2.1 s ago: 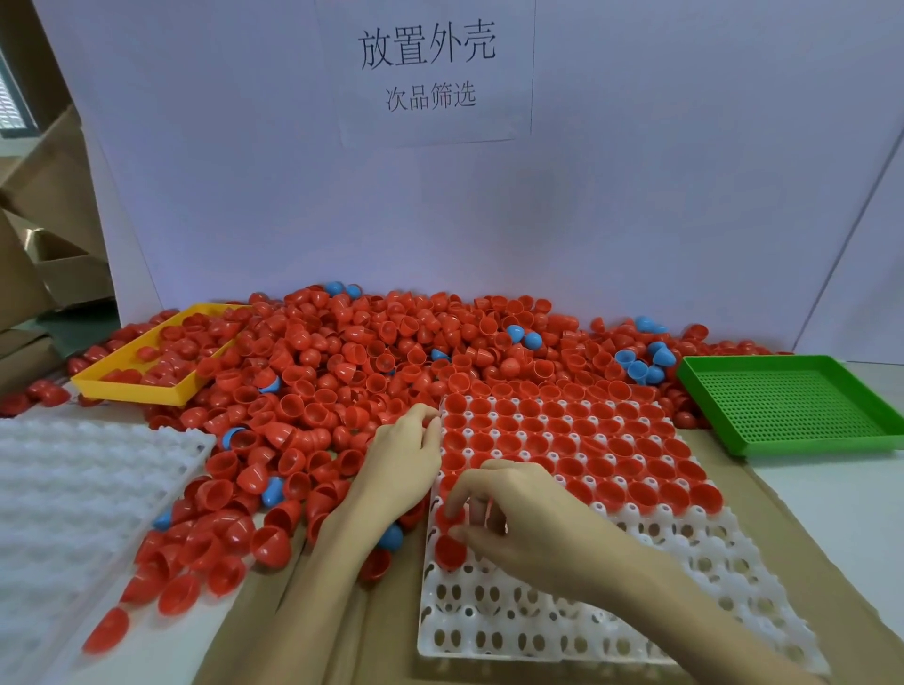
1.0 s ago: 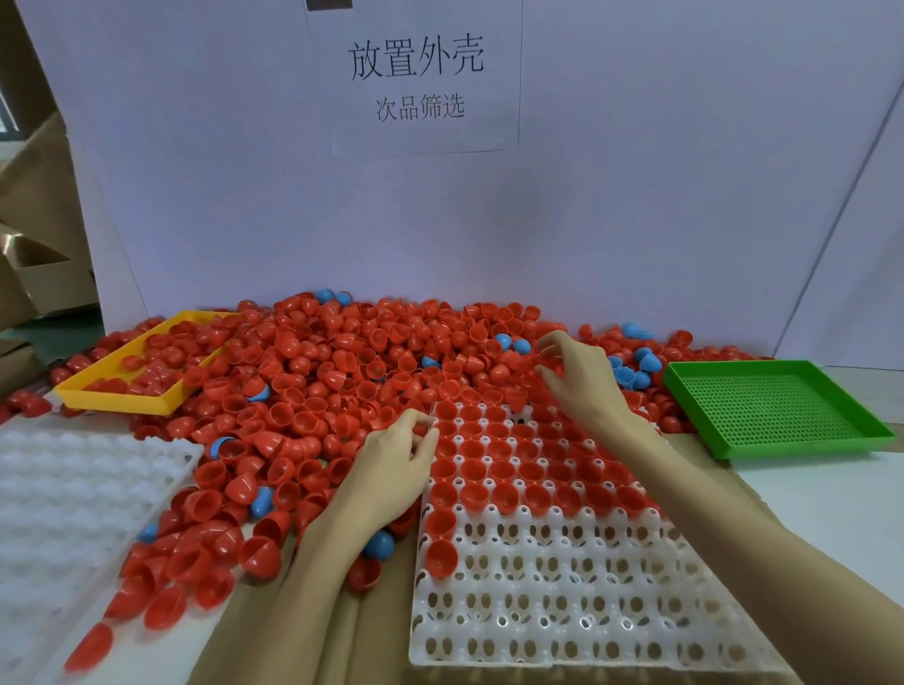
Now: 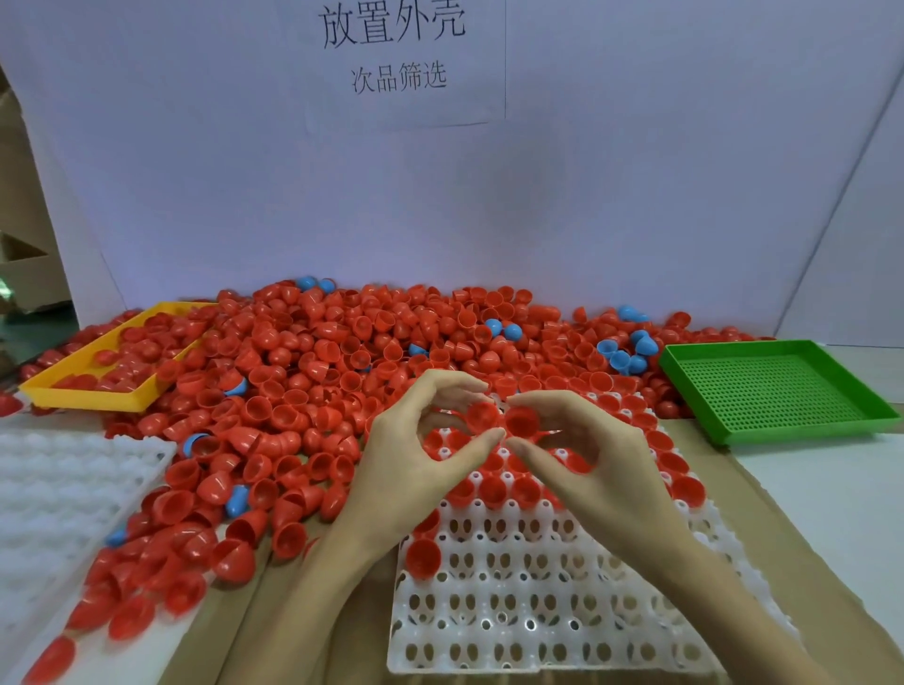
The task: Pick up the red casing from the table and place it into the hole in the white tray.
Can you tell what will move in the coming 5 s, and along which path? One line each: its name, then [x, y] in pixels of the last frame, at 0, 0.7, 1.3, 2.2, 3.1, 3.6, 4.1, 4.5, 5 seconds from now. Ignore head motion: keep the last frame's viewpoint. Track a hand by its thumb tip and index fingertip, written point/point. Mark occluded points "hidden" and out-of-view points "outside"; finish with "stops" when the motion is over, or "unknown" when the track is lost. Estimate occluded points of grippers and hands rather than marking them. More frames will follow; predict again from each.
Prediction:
red plastic casing: [483, 417] [494, 428] [482, 451] [460, 557] stops
red plastic casing: [521, 421] [524, 425] [495, 441] [466, 524] stops
left hand: [498, 431]/[486, 389] [496, 434]/[492, 404] [481, 433]/[498, 428] [465, 513]/[468, 508] [424, 421]/[422, 420] [430, 422]/[430, 415] [431, 422]/[432, 418] [432, 426]/[431, 423] [475, 423]/[471, 378]
right hand: [514, 447]/[511, 404] [515, 435]/[522, 433] [490, 475]/[490, 433] [546, 433]/[531, 408] [507, 394]/[512, 392] [504, 371]/[476, 353] [517, 365]/[502, 356] [515, 372]/[505, 328] [508, 472]/[525, 350]

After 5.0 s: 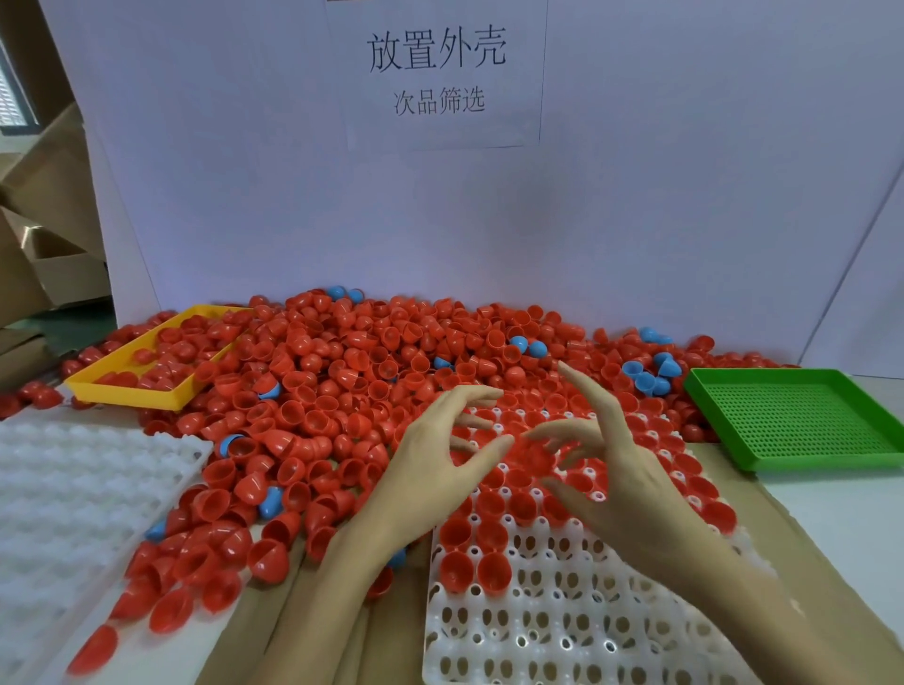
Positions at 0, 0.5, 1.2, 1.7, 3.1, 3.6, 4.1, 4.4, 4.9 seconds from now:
red plastic casing: [531, 456] [530, 443] [532, 438] [530, 459] [550, 489] [534, 550] [531, 563] [534, 576] [532, 578]
red plastic casing: [542, 446] [559, 457] [571, 454] [551, 433] [539, 453] [524, 518] [526, 528] [527, 537] [527, 538]
left hand: [509, 436]/[506, 392] [547, 463]/[540, 405] [545, 460]/[540, 405] [532, 443]/[528, 445] [501, 414]/[526, 441] [420, 399]/[436, 408] [480, 438]/[475, 412] [476, 432]/[478, 416] [489, 389]/[483, 385]
right hand: [540, 487]/[564, 367] [548, 484]/[550, 433] [556, 478]/[569, 424] [579, 459]/[560, 422] [556, 483]/[543, 463] [534, 538]/[522, 534] [531, 537]/[525, 538] [523, 545]/[527, 537] [524, 547]/[528, 541]

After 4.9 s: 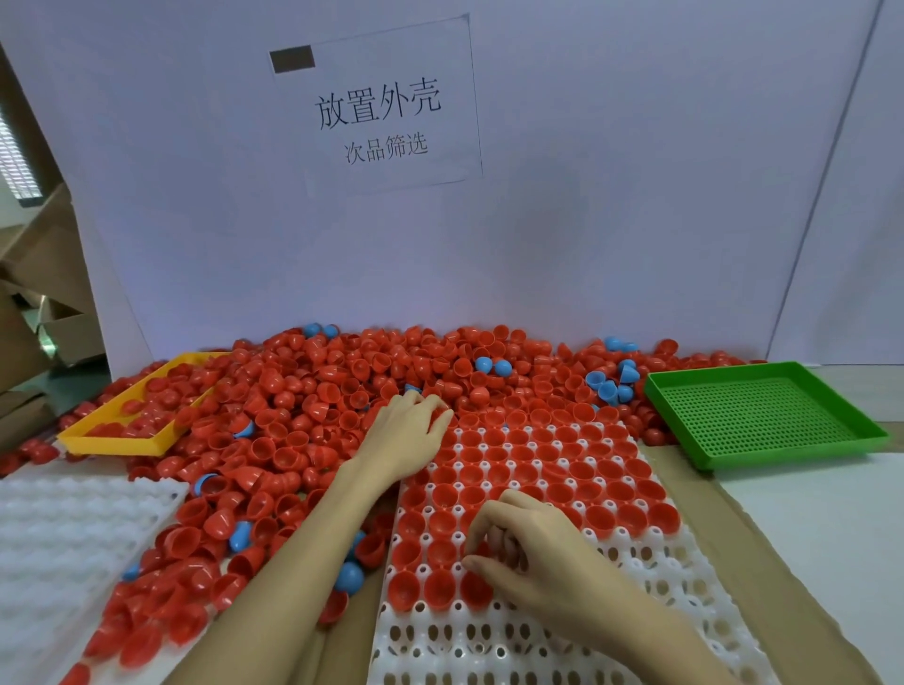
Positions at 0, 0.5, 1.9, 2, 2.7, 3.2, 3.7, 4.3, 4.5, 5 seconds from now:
red plastic casing: hidden hidden [483, 462] [478, 463] [472, 451] [481, 480] [489, 486] [516, 552] [515, 569] [511, 587]
red plastic casing: hidden hidden [517, 470] [513, 475] [500, 463] [496, 452] [488, 452] [503, 521] [502, 535] [505, 552]
left hand: [447, 411]/[445, 407] [447, 417]/[446, 400] [491, 484]/[478, 424] [494, 488]/[483, 427] [480, 467]/[471, 435] [472, 454]/[495, 452] [484, 473]/[485, 439] [440, 462]/[448, 445] [399, 454]/[400, 436] [382, 465]/[374, 439]
right hand: [465, 560]/[468, 554] [457, 562]/[464, 559] [508, 492]/[509, 458] [502, 499]/[501, 461] [500, 481]/[508, 442] [491, 488]/[498, 443] [503, 477]/[492, 460] [520, 543]/[511, 537] [514, 554]/[506, 549] [508, 541]/[501, 548]

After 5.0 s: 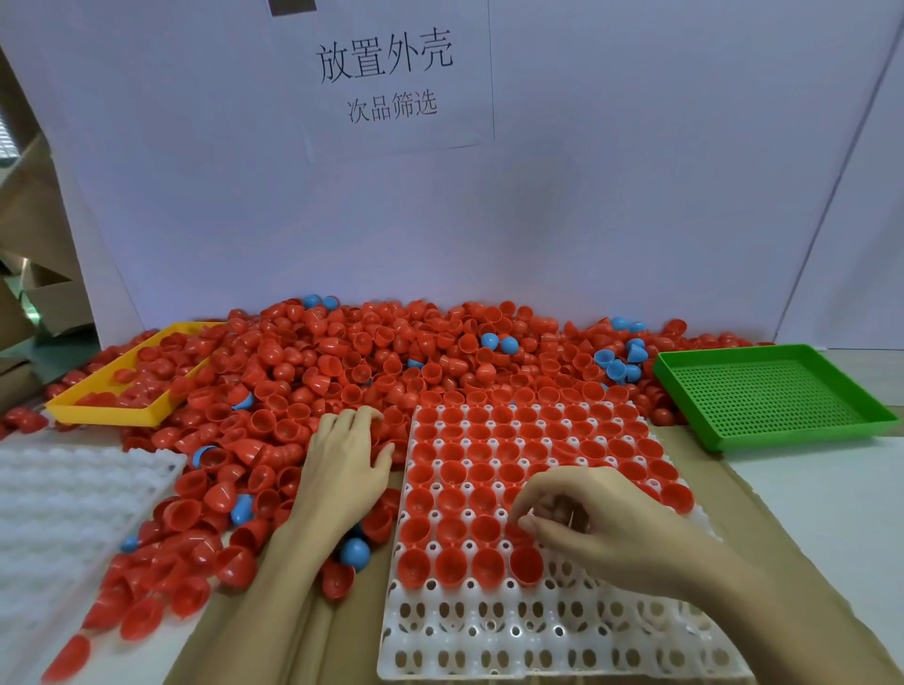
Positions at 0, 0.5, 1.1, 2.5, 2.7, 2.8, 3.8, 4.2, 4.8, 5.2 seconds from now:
red plastic casing: hidden hidden hidden [493, 449] [478, 442] [476, 443] [481, 480] [494, 471] [490, 484] [538, 491]
red plastic casing: hidden hidden hidden [521, 444] [517, 445] [513, 453] [510, 465] [523, 461] [504, 457] [513, 462]
left hand: [388, 440]/[379, 414] [454, 442]/[452, 407] [387, 429]/[375, 400] [488, 484]/[503, 454] [485, 473]/[474, 433] [493, 476]/[463, 417] [483, 460]/[493, 455] [501, 481]/[496, 481] [490, 477]/[491, 477] [466, 454]/[482, 460]
right hand: [522, 519]/[515, 525] [524, 503]/[508, 502] [520, 486]/[503, 463] [517, 460]/[513, 427] [514, 475]/[513, 427] [511, 482]/[511, 438] [502, 480]/[492, 454] [531, 437]/[512, 453] [514, 458]/[520, 440] [535, 483]/[531, 475]

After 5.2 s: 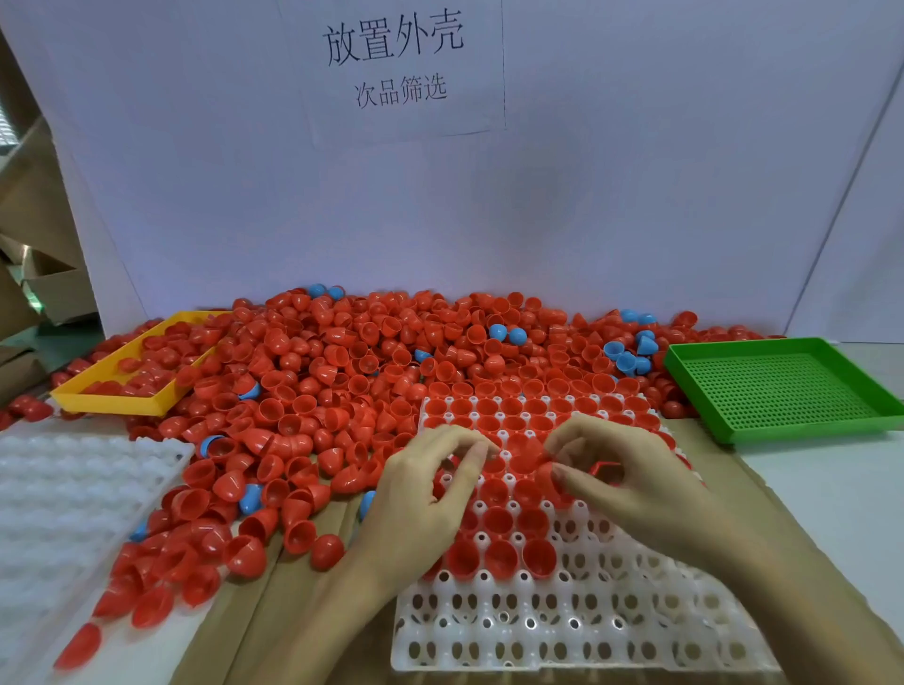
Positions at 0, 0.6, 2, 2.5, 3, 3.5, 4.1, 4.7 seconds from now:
red plastic casing: [552, 483] [578, 558] stops
red plastic casing: [527, 453] [568, 518] stops
red plastic casing: hidden hidden hidden [395, 347] [468, 412] [460, 406] [443, 445] [477, 450]
red plastic casing: hidden hidden hidden hidden hidden [467, 448] [469, 423] [507, 434]
red plastic casing: hidden hidden hidden hidden [473, 484] [515, 490] [538, 465] hidden
left hand: [479, 444]/[496, 451] [533, 532]/[537, 498] [450, 352]/[437, 343] [417, 337]/[402, 301] [497, 430]/[479, 387] [477, 412]/[458, 381] [454, 397]/[483, 401] [475, 435]/[512, 414]
right hand: [549, 474]/[546, 467] [571, 535]/[566, 520] [556, 455]/[581, 485] [560, 454]/[579, 487] [529, 469]/[526, 406] [538, 465]/[542, 440] [550, 460]/[581, 501] [552, 444]/[543, 400]

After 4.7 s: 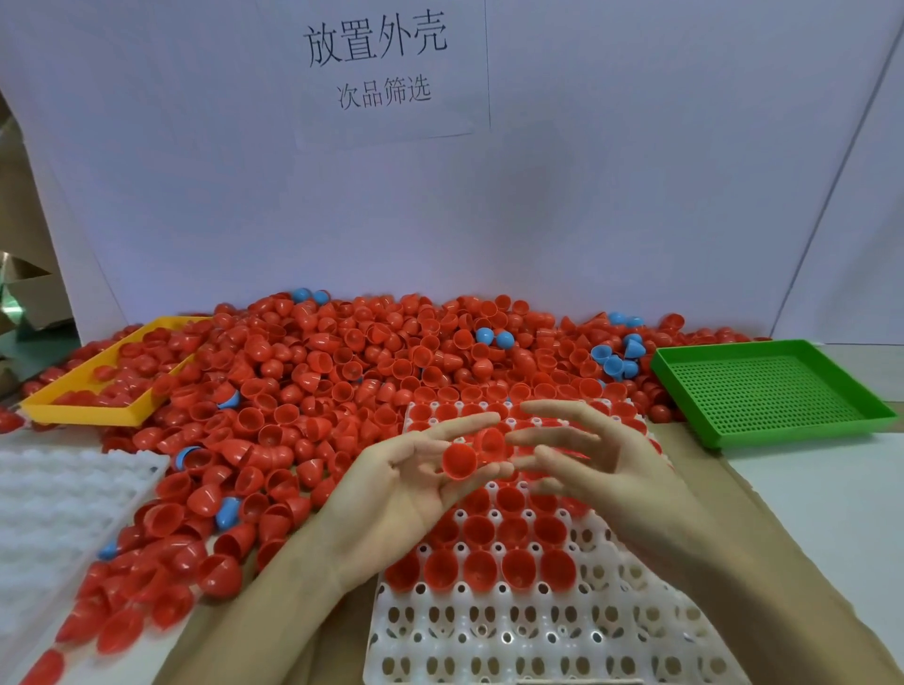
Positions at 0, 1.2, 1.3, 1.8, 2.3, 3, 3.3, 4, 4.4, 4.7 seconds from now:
red plastic casing: [459, 460] [491, 473] [500, 479] [586, 522] [597, 570] stops
red plastic casing: [490, 443] [502, 435] [504, 443] [571, 490] [588, 530] stops
red plastic casing: hidden hidden hidden hidden hidden hidden hidden [508, 455] [497, 440] [499, 455]
left hand: [457, 445]/[496, 422] [480, 431]/[514, 478] [485, 436]/[516, 465] [406, 406]/[429, 428] [437, 429]/[452, 441] [496, 373]/[492, 373] [511, 370]/[517, 349] [525, 476]/[499, 399] [515, 458]/[493, 407] [516, 451]/[493, 427]
right hand: [536, 454]/[527, 408] [497, 475]/[500, 447] [505, 469]/[507, 456] [578, 511]/[578, 501] [582, 509]/[586, 509] [572, 468]/[569, 480] [572, 462]/[571, 473] [539, 459]/[538, 447] [559, 441]/[537, 424] [552, 435]/[533, 421]

